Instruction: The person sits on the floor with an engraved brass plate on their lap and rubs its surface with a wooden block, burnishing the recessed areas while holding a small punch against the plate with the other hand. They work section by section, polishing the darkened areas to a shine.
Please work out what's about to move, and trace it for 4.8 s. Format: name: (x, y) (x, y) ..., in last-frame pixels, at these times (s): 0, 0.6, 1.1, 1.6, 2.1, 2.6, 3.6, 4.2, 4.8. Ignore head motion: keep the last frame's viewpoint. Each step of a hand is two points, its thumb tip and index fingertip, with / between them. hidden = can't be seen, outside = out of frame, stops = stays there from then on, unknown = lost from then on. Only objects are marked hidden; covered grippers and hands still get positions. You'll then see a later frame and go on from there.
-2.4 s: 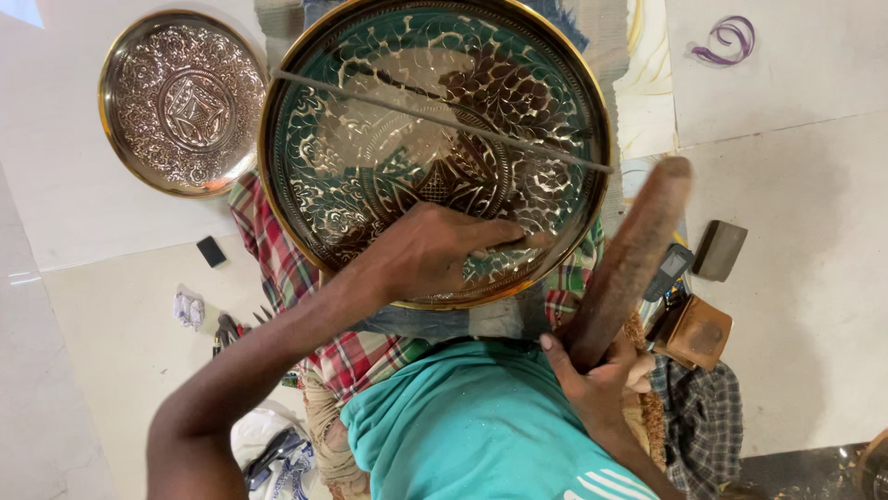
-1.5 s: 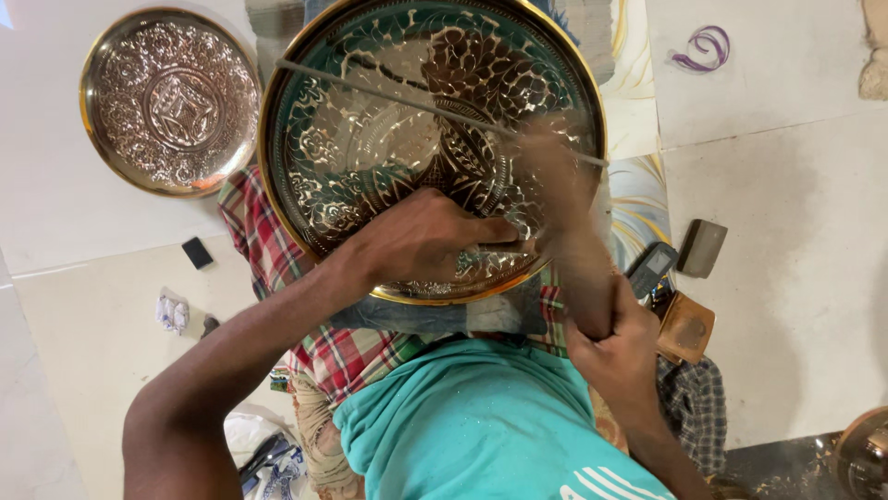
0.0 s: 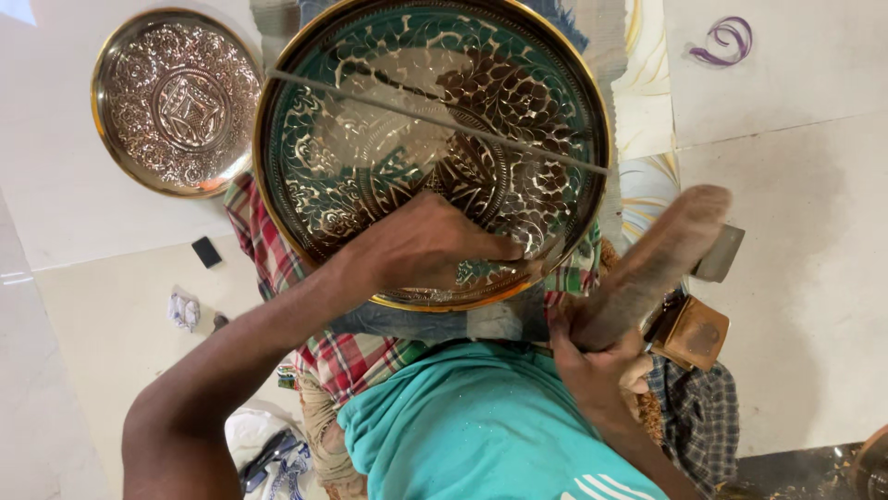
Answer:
long wooden block: (647, 271) (625, 273) (662, 280) (631, 289) (576, 239) (585, 257) (643, 282) (632, 303) (562, 281)
small metal punch: (516, 264) (523, 272) (523, 269) (519, 266) (520, 257) (529, 278) (526, 273) (528, 277) (519, 277)
left hand: (459, 252)/(524, 248) (473, 256)/(533, 261) (459, 259)/(528, 251) (453, 257)/(520, 252) (458, 259)/(525, 249) (473, 261)/(538, 260) (463, 256)/(532, 262) (469, 270)/(538, 268) (464, 264)/(539, 275)
right hand: (556, 306)/(564, 306) (552, 327)/(578, 325) (557, 307)/(564, 310) (547, 318)/(563, 311) (553, 323)/(566, 296) (554, 327)/(576, 318) (563, 317)/(580, 306) (556, 316)/(580, 285) (547, 327)/(566, 308)

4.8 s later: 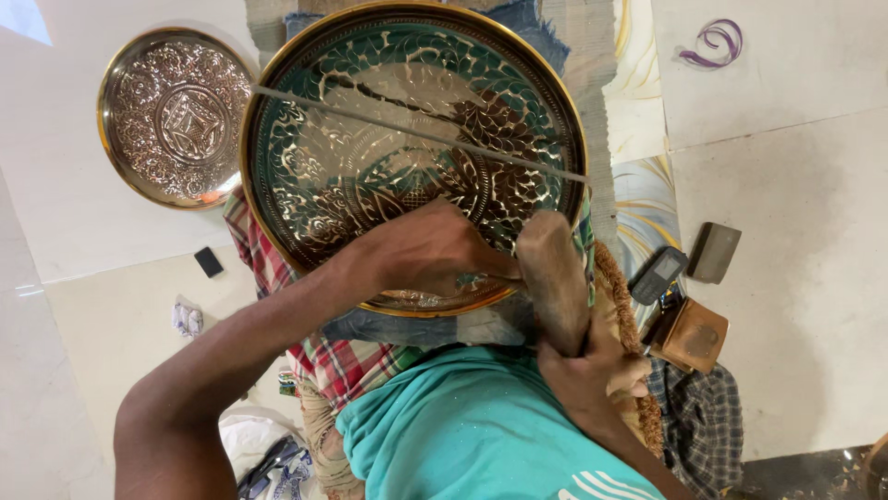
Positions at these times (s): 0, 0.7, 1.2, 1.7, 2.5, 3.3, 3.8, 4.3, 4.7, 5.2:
long wooden block: (555, 285) (698, 228) (736, 70) (687, 171) (431, 221) (386, 241) (365, 232) (333, 195) (345, 212) (353, 184)
small metal punch: (508, 282) (328, 272) (277, 310) (328, 281) (390, 263) (399, 279) (396, 270) (397, 263) stops
left hand: (453, 270)/(527, 279) (363, 287)/(351, 268) (311, 325)/(283, 299) (351, 300)/(332, 267) (392, 281)/(382, 253) (388, 291)/(388, 258) (392, 286)/(392, 262) stops
right hand: (541, 331)/(559, 311) (565, 282)/(583, 270) (592, 187)/(627, 172) (553, 260)/(581, 251) (536, 277)/(522, 229) (520, 253)/(499, 209) (495, 250)/(480, 212) (489, 252)/(475, 213) (500, 254)/(484, 216) (501, 236)/(494, 200)

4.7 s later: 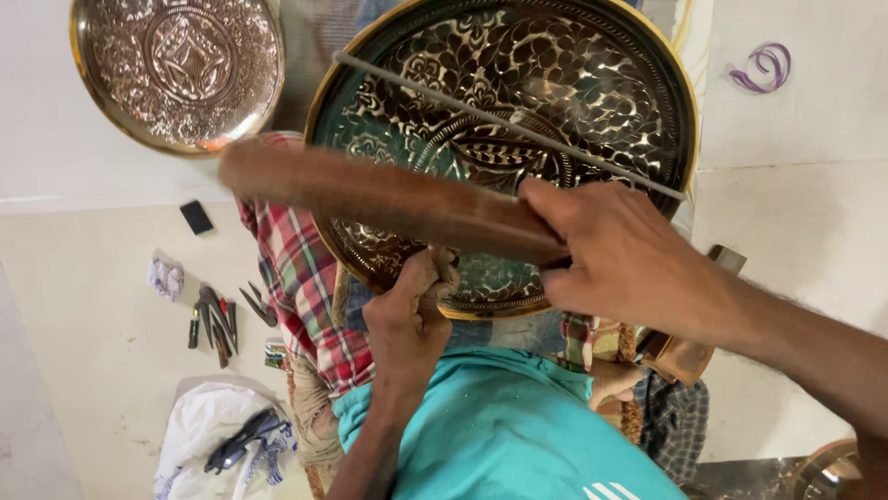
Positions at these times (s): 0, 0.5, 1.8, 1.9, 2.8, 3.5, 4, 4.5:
long wooden block: (400, 203) (417, 174) (543, 254) (547, 241) (528, 256) (617, 249) (530, 266) (605, 274)
small metal punch: (443, 264) (441, 261) (509, 276) (516, 275) hidden (518, 284) (491, 277) (461, 271)
left hand: (433, 286)/(438, 269) (433, 288)/(440, 262) (456, 298)/(508, 262) (461, 296)/(513, 260) (460, 300)/(513, 262) (458, 306)/(513, 269) (453, 303)/(512, 268) (468, 278)/(480, 239)
right hand: (567, 274)/(556, 231) (576, 258)/(572, 216) (600, 346)/(616, 303) (594, 336)/(614, 295) (587, 335)/(594, 297) (576, 326)/(591, 301) (575, 344)/(590, 313) (545, 359)/(563, 344)

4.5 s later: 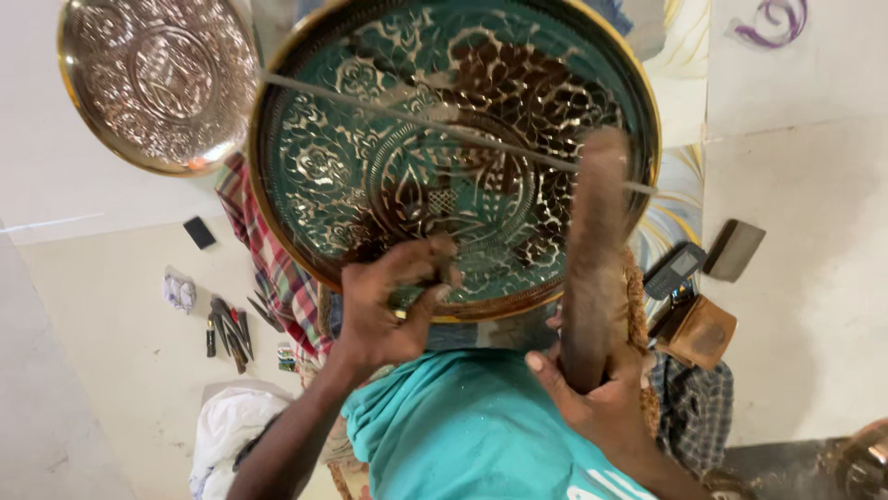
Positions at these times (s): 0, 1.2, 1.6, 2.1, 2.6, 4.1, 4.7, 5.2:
long wooden block: (594, 264) (431, 242) (400, 194) (422, 237) (415, 205) (429, 206) (428, 238) (432, 247)
left hand: (443, 281)/(448, 242) (416, 276)/(442, 258) (410, 278)/(438, 262) (410, 281)/(440, 256) (416, 276)/(439, 251) (412, 280)/(437, 255) (418, 276)/(443, 260) (425, 278)/(445, 265)
right hand: (535, 357)/(553, 340) (554, 307)/(560, 252) (549, 305)/(542, 239) (551, 306)/(542, 242) (550, 301)/(547, 233) (557, 308)/(544, 252) (565, 305)/(549, 243) (566, 310)/(554, 239)

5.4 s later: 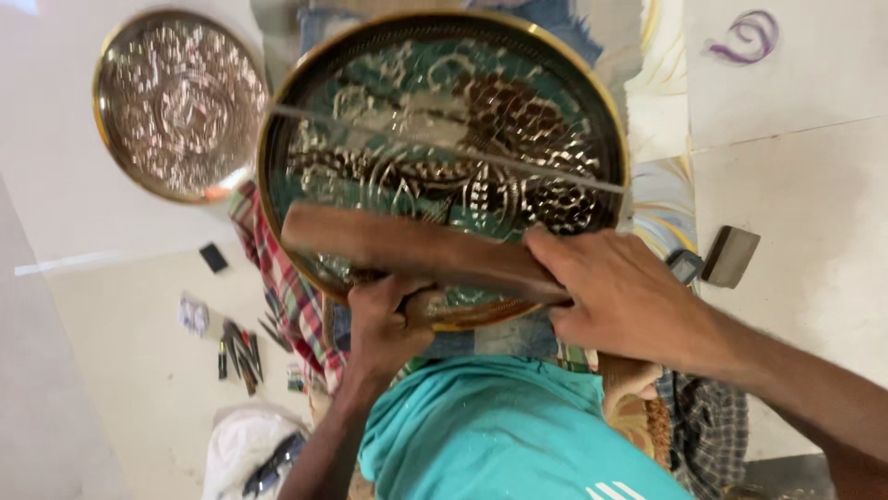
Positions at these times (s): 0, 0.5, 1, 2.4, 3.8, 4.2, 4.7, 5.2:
long wooden block: (434, 254) (534, 206) (426, 204) (413, 244) (423, 225) (325, 172) (403, 217) (391, 225)
small metal punch: (427, 297) (426, 247) (425, 255) hidden hidden (425, 253) hidden hidden
left hand: (422, 285)/(437, 271) (426, 251)/(430, 225) (412, 260)/(423, 239) (404, 267)/(417, 257) (408, 265)/(423, 253) (406, 266)/(420, 249) (409, 270)/(430, 252) (412, 269)/(430, 254)
right hand: (557, 309)/(537, 246) (528, 327)/(545, 292) (549, 302)/(549, 241) (555, 294)/(549, 238) (596, 275)/(582, 221) (556, 273)/(547, 223) (550, 294)/(524, 232) (551, 290)/(555, 248)

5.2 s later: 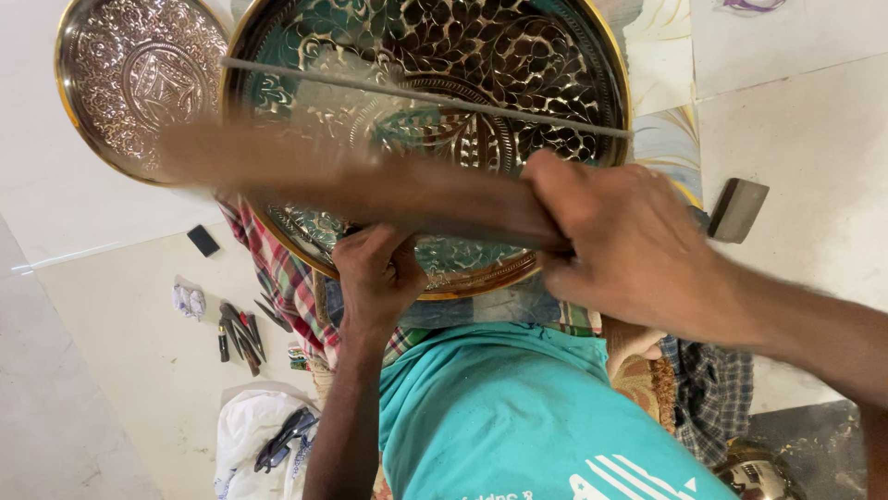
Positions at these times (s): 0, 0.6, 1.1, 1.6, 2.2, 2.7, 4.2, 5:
long wooden block: (375, 189) (336, 142) (400, 188) (418, 196) (420, 177) (420, 102) (541, 190) (535, 184)
small metal punch: hidden hidden hidden hidden hidden (435, 210) (473, 212) (485, 213)
left hand: (403, 238)/(420, 220) (400, 241)/(421, 225) (397, 247)/(417, 232) (399, 246)/(422, 215) (400, 237)/(420, 210) (398, 239)/(421, 203) (421, 233)/(476, 202) (426, 235)/(477, 203)
right hand: (549, 250)/(552, 205) (543, 256)/(548, 207) (557, 259)/(555, 203) (554, 264)/(559, 203) (574, 254)/(576, 215) (534, 229)/(556, 183) (579, 283)/(609, 267) (552, 285)/(575, 262)

